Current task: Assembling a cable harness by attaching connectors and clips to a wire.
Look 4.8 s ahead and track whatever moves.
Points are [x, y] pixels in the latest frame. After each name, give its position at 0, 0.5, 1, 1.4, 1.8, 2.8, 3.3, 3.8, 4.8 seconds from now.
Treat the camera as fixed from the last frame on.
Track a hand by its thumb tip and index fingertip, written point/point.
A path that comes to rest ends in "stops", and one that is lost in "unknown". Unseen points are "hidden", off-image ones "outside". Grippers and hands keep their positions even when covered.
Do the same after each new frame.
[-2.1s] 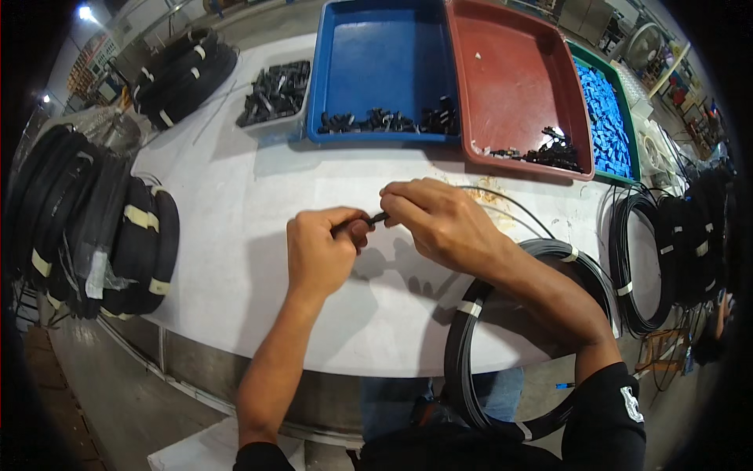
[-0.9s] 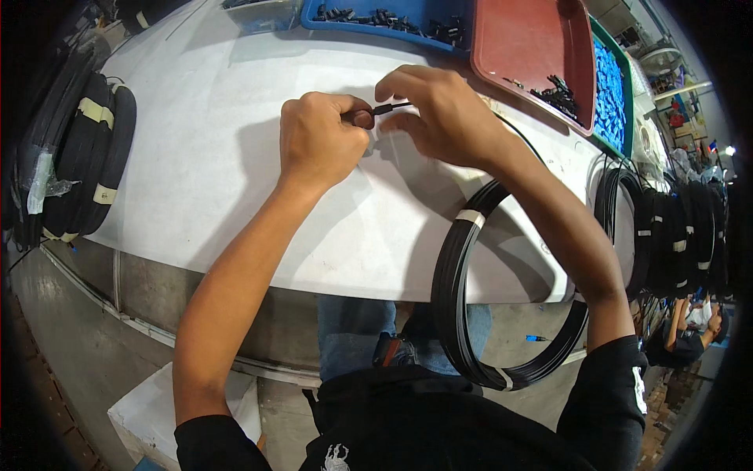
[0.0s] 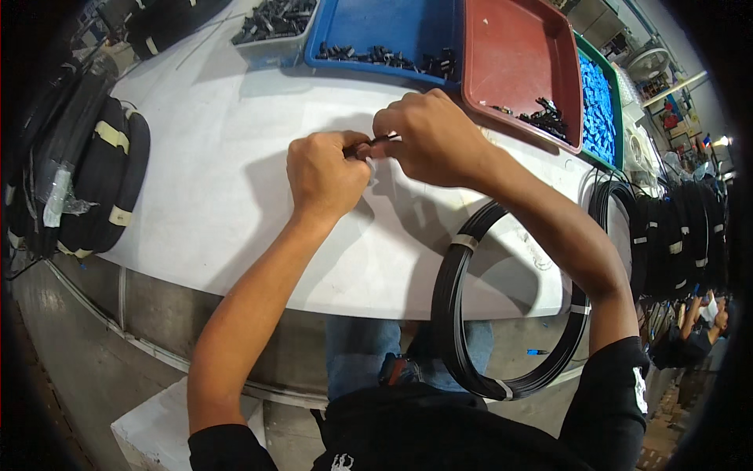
small black connector: [362, 146] [357, 159] [352, 150] [355, 148] [358, 151] [375, 153] [367, 157] [361, 120] [370, 139]
left hand: [356, 152]/[365, 146] [350, 157]/[359, 150] [349, 153]/[357, 149] [349, 152]/[363, 146] [355, 157]/[362, 148] [365, 161]/[379, 163] [362, 155]/[373, 146] [337, 121]/[348, 117] [364, 147]/[352, 159]
right hand: [384, 149]/[392, 141] [369, 150]/[387, 168] [382, 149]/[389, 138] [374, 152]/[385, 157] [382, 157]/[384, 145] [400, 155]/[395, 139] [392, 151]/[386, 149] [406, 125]/[401, 117] [395, 157]/[397, 140]

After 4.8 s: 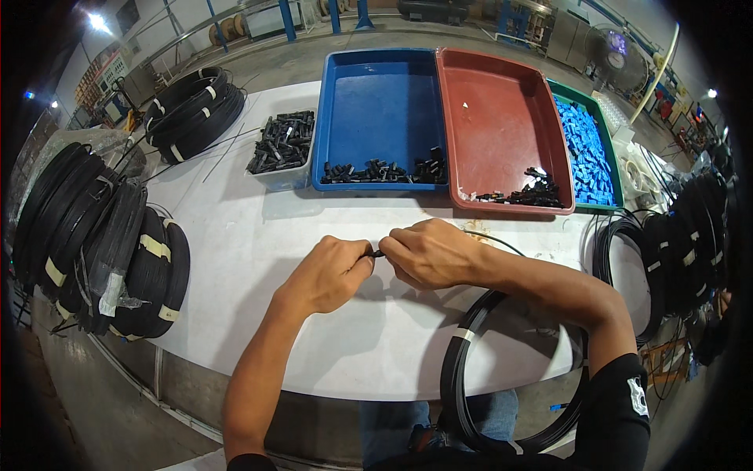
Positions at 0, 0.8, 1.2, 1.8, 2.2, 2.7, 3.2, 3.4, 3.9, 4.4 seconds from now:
small black connector: [373, 253] [378, 261] [385, 271] [372, 256] [381, 263] stops
left hand: [368, 262]/[361, 271] [373, 275]/[362, 280] [382, 285]/[371, 293] [370, 266]/[364, 270] [377, 276]/[369, 282] [377, 277]/[367, 287] [369, 269]/[361, 284] [367, 264]/[362, 285] [377, 274]/[370, 282] [374, 265]/[363, 286]
right hand: [397, 265]/[396, 250] [396, 269]/[396, 251] [403, 278]/[399, 265] [392, 265]/[401, 255] [402, 270]/[401, 250] [397, 272]/[402, 258] [402, 265]/[408, 252] [402, 261]/[409, 252] [408, 266]/[413, 259] [401, 270]/[401, 252]

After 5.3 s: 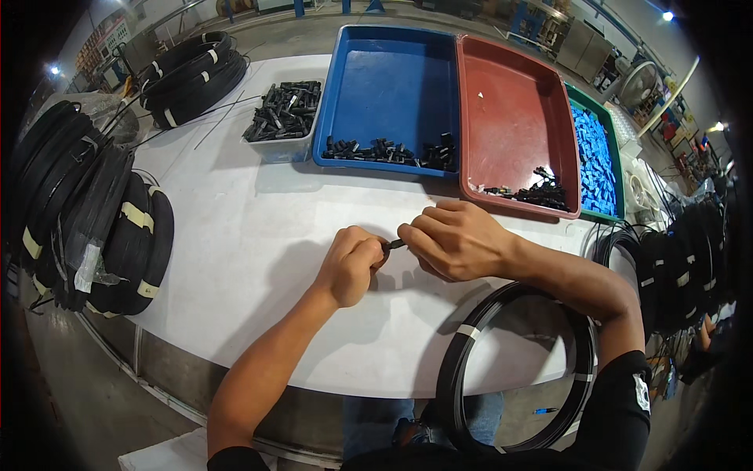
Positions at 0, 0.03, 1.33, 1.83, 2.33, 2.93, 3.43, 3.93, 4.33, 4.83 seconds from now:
small black connector: [389, 246] [389, 246] [385, 254] [382, 261] [393, 255] [385, 258] [378, 260] [387, 240] [373, 240] [387, 255]
left hand: [375, 251]/[360, 268] [375, 252]/[357, 268] [373, 260]/[354, 264] [368, 271]/[359, 267] [376, 265]/[369, 262] [370, 268]/[360, 266] [376, 270]/[363, 274] [378, 246]/[369, 265] [370, 247]/[364, 263] [377, 265]/[367, 266]
right hand: [419, 253]/[408, 232] [418, 253]/[407, 232] [391, 260]/[403, 267] [402, 265]/[403, 281] [417, 255]/[411, 262] [388, 271]/[403, 282] [397, 265]/[391, 269] [405, 250]/[400, 241] [391, 241]/[401, 238] [410, 249]/[400, 251]

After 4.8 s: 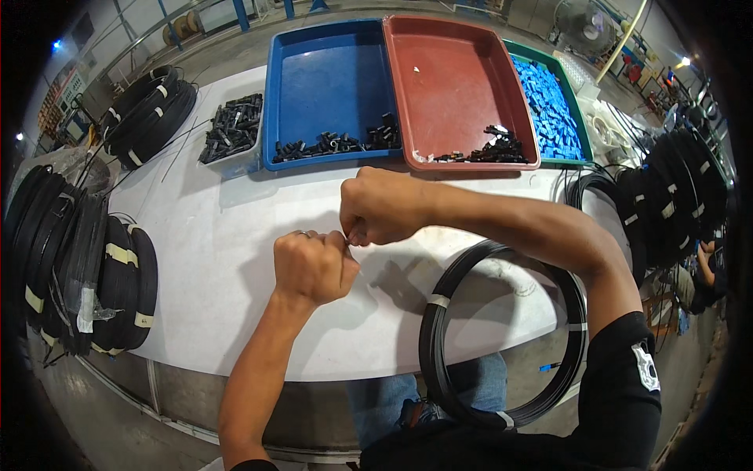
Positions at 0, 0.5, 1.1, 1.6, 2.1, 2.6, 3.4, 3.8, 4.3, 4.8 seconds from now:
left hand: [339, 253]/[331, 256] [333, 253]/[323, 255] [335, 256]/[328, 255] [341, 248]/[330, 254] [345, 240]/[339, 249] [338, 247]/[331, 253] [338, 246]/[331, 254] [332, 237]/[333, 255] [336, 238]/[332, 259] [342, 246]/[334, 255]
right hand: [367, 232]/[359, 236] [365, 251]/[369, 258] [363, 254]/[362, 255] [364, 238]/[361, 239] [366, 231]/[352, 218] [362, 241]/[359, 231] [360, 232]/[356, 225] [349, 231]/[345, 221] [361, 227]/[361, 227] [368, 222]/[359, 224]

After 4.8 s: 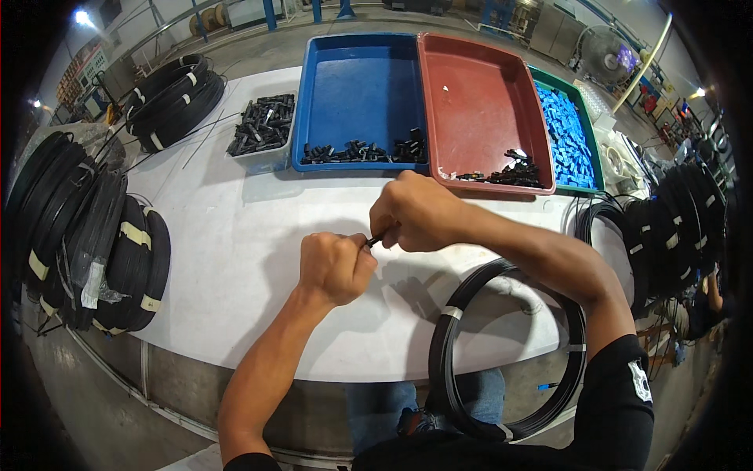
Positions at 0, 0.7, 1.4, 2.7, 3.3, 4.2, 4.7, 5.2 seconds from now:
small black connector: [371, 241] [368, 233] [363, 235] [371, 245] [363, 249] [365, 248] [380, 256] [373, 248]
left hand: [366, 251]/[356, 259] [365, 241]/[357, 249] [366, 243]/[371, 221] [370, 251]/[377, 240] [363, 255]/[372, 244] [365, 254]/[371, 239] [372, 260]/[377, 249] [372, 256]/[374, 243]
right hand: [393, 230]/[384, 231] [397, 233]/[387, 226] [393, 233]/[383, 233] [410, 242]/[404, 240] [404, 250]/[396, 243] [397, 260]/[390, 240] [397, 258]/[395, 245] [413, 235]/[409, 221]

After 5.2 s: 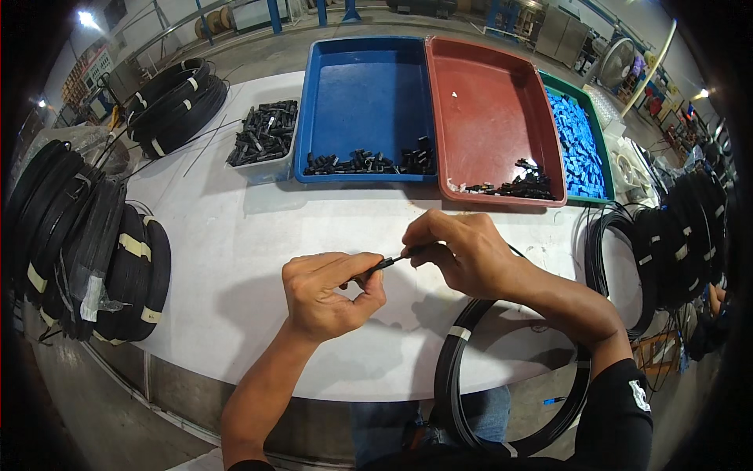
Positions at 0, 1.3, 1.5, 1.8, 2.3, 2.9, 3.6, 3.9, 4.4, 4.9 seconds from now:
small black connector: [376, 266] [381, 269] [380, 270] [383, 257] [394, 241] [368, 233] stops
left hand: [376, 275]/[378, 262] [374, 273]/[379, 276] [372, 272]/[379, 274] [377, 264]/[381, 263] [383, 244]/[395, 253] [345, 238]/[359, 228] [349, 243]/[355, 238] [347, 247]/[359, 242] [357, 245]/[370, 249] [357, 253]/[364, 242]
right hand: [419, 252]/[415, 237] [412, 286]/[405, 273] [417, 280]/[400, 274] [410, 262]/[398, 258] [414, 241]/[400, 244] [374, 234]/[385, 251] [382, 237]/[383, 243] [372, 238]/[387, 256] [390, 239]/[381, 234] [374, 228]/[382, 248]

